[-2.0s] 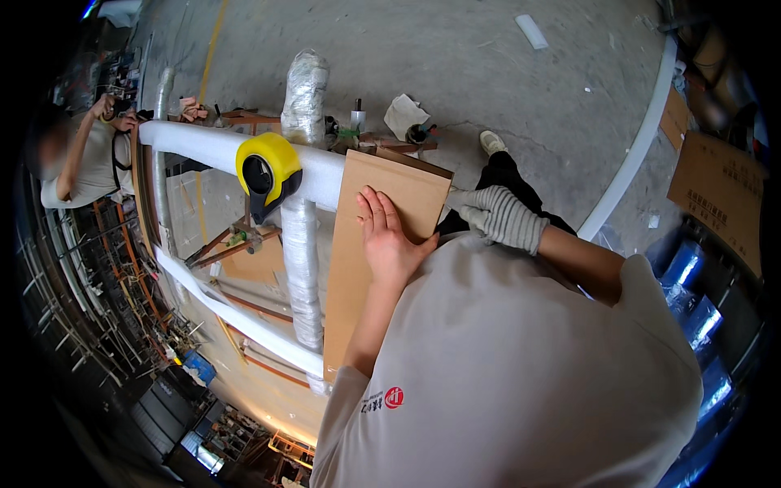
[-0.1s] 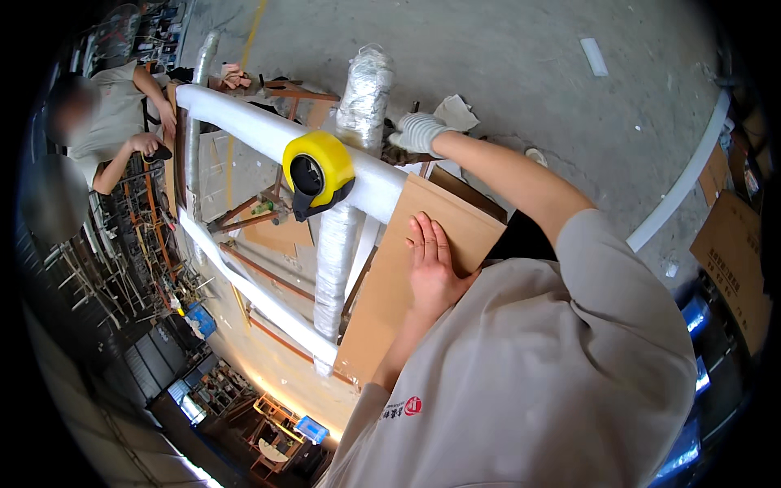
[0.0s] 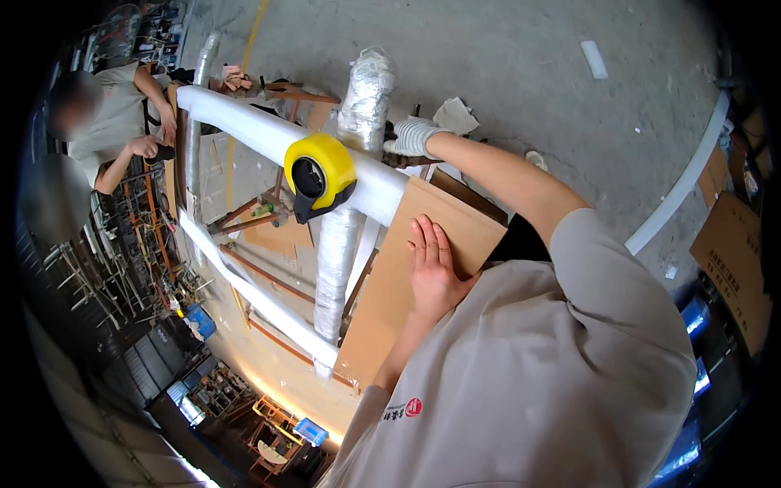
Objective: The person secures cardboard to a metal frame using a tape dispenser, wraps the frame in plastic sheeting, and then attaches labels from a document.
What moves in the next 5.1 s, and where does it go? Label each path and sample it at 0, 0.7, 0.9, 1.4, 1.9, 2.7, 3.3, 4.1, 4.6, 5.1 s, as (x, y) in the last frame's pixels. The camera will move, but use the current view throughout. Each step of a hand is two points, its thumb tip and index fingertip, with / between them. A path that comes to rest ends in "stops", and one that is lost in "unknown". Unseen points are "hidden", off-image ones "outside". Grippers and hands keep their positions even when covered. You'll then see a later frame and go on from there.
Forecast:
yellow and black tape dispenser: (318, 176) (318, 176) (318, 176) (318, 176) (318, 176) (318, 176) (321, 182) (408, 200) (430, 213) (473, 99)
long folded brown cardboard piece: (398, 288) (402, 267) (394, 281) (391, 289) (409, 281) (410, 310) (395, 310) (397, 321) stops
left hand: (478, 269)/(438, 224) (477, 255)/(456, 215) (488, 253)/(470, 207) (488, 248)/(474, 214) (495, 257)/(493, 223) (468, 215)/(405, 238) (462, 196)/(404, 223) (457, 201)/(401, 226) (401, 263)/(407, 252) (400, 280)/(394, 280)
right hand: (388, 148)/(404, 142) (466, 187)/(461, 179) (463, 185)/(458, 184) (444, 180)/(438, 185) (431, 205)/(433, 201) (444, 208)/(443, 191) (369, 204)/(318, 175) (410, 188)/(413, 195) (441, 206)/(433, 203) (478, 99)/(479, 92)

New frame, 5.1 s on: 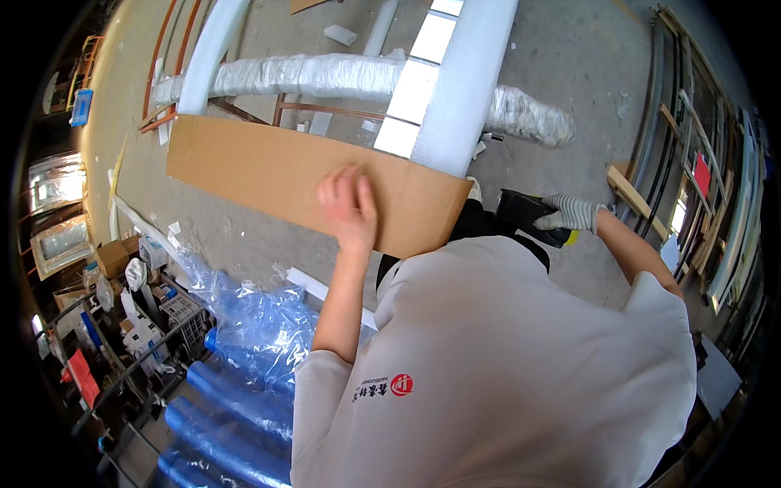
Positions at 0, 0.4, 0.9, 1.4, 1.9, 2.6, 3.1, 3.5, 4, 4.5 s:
yellow and black tape dispenser: (533, 217) (525, 239) (495, 211) (487, 207) (487, 199) (469, 184) (461, 176) (497, 203) (485, 238) (480, 248)
left hand: (360, 179)/(357, 171) (433, 178)/(468, 183) (397, 174)/(386, 165) (372, 215)/(404, 206) (400, 207)/(431, 205) (391, 211)/(420, 213) (379, 196)/(408, 193) (350, 198)/(373, 181) (399, 209)/(413, 201) (440, 237)/(445, 228)
right hand: (539, 228)/(537, 220) (567, 270)/(533, 235) (514, 227)/(509, 218) (487, 216)/(498, 205) (489, 221)/(491, 211) (417, 194)/(421, 188) (425, 178)/(428, 173) (490, 196)/(493, 205) (483, 241)/(481, 231) (479, 263)/(493, 231)

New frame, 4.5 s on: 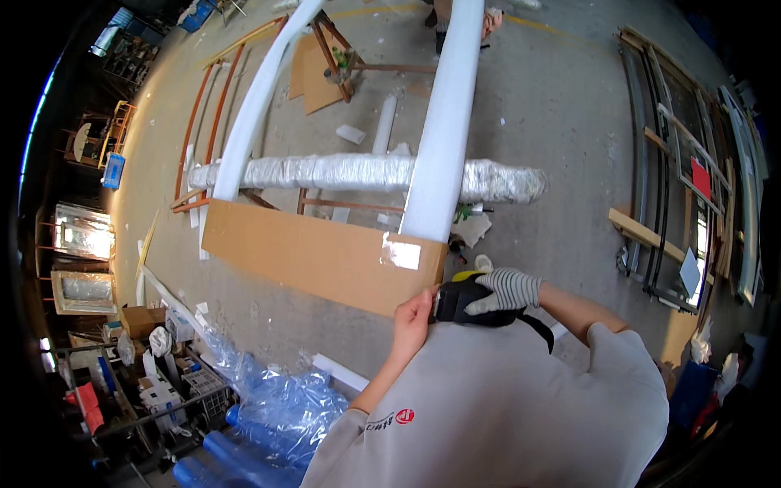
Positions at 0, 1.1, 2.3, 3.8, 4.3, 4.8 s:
yellow and black tape dispenser: (471, 300) (467, 295) (466, 281) (529, 252) (499, 290) (486, 328)
long folded brown cardboard piece: (317, 256) (317, 256) (332, 261) (322, 250) (324, 260) (326, 258)
left hand: (436, 295)/(441, 288) (366, 282)/(330, 274) (396, 309)/(426, 304) (411, 289)/(368, 289) (410, 305)/(429, 298) (464, 333)/(454, 319)
right hand: (473, 314)/(489, 289) (470, 304)/(475, 297) (467, 289)/(474, 281) (542, 232)/(514, 242) (515, 296)/(501, 299) (503, 340)/(488, 331)

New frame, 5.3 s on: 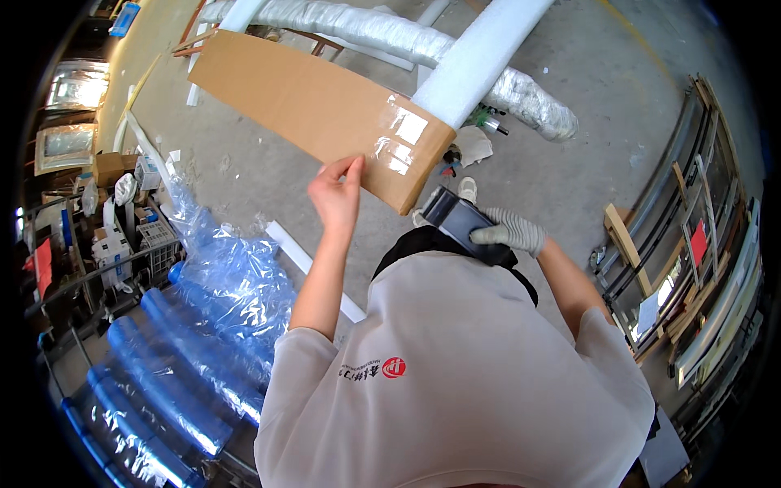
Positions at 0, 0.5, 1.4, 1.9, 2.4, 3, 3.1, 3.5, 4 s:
yellow and black tape dispenser: (466, 226) (447, 200) (426, 187) (520, 236) (526, 237) (514, 150) (510, 148) (483, 145) (479, 140)
long folded brown cardboard piece: (317, 110) (316, 113) (307, 98) (306, 101) (311, 103) (295, 101) stops
left hand: (363, 164)/(353, 158) (337, 180)/(390, 189) (343, 174)/(394, 169) (358, 156)/(388, 141) (333, 168)/(354, 162) (401, 131)/(362, 104) (404, 128)/(368, 100) stops
right hand: (472, 240)/(463, 231) (443, 205)/(449, 205) (415, 173)/(414, 165) (510, 217)/(521, 223) (529, 214)/(521, 224) (515, 122)/(506, 128) (510, 121)/(502, 128) (509, 147)/(501, 156) (512, 140)/(502, 150)

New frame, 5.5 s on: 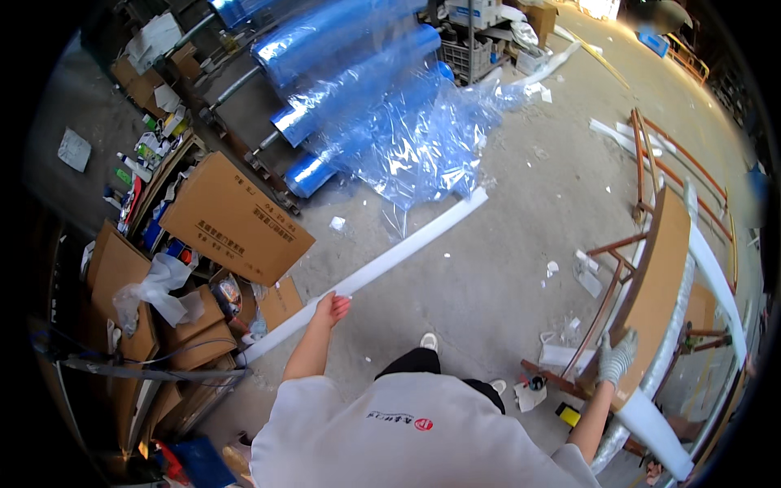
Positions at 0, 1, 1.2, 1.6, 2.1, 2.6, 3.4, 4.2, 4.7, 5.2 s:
clear bluish plastic sheeting: (378, 85) (378, 85) (378, 85) (378, 85) (378, 85) (377, 64) (341, 51) (346, 69) (355, 57) (350, 75)
left hand: (334, 292)/(342, 297) (313, 184)/(315, 192) (300, 147)/(292, 153) (305, 111)/(307, 114) (303, 114)/(299, 118) (337, 89)/(339, 93) (314, 125)/(323, 103) (282, 97)/(280, 101) (331, 114)/(328, 117) (326, 84)/(325, 86)
right hand: (606, 338)/(633, 330) (519, 227)/(528, 223) (451, 207)/(455, 203) (411, 228)/(424, 234) (392, 228)/(408, 238) (392, 219)/(404, 226) (305, 125)/(319, 102) (357, 171)/(358, 181) (401, 207)/(397, 217) (314, 180)/(317, 174)

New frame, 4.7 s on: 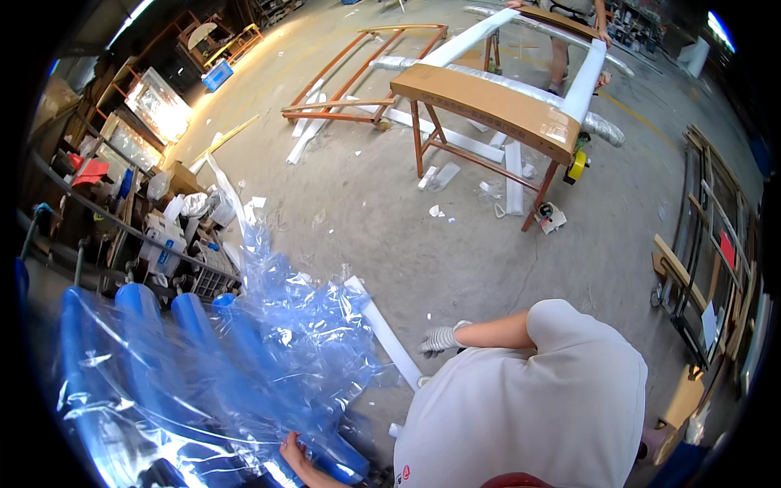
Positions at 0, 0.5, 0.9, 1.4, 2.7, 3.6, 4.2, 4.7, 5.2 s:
clear bluish plastic sheeting: (207, 390) (236, 400) (230, 418) (262, 384) (376, 221) (449, 173) (482, 145) (489, 124) (468, 182)
left hand: (291, 431)/(294, 434) (288, 430)/(291, 432) (314, 409)/(325, 409) (340, 411)/(353, 425) (470, 223)/(466, 241) (448, 155)/(457, 177) (436, 96)/(415, 85) (446, 84)/(429, 72) (441, 214)/(415, 215)
right hand: (417, 351)/(424, 356) (409, 444)/(391, 444) (368, 447)/(358, 447) (366, 326)/(364, 320) (343, 61)/(336, 62) (591, 122)/(591, 124) (593, 139)/(594, 146) (601, 122)/(605, 129) (591, 83)/(592, 88)

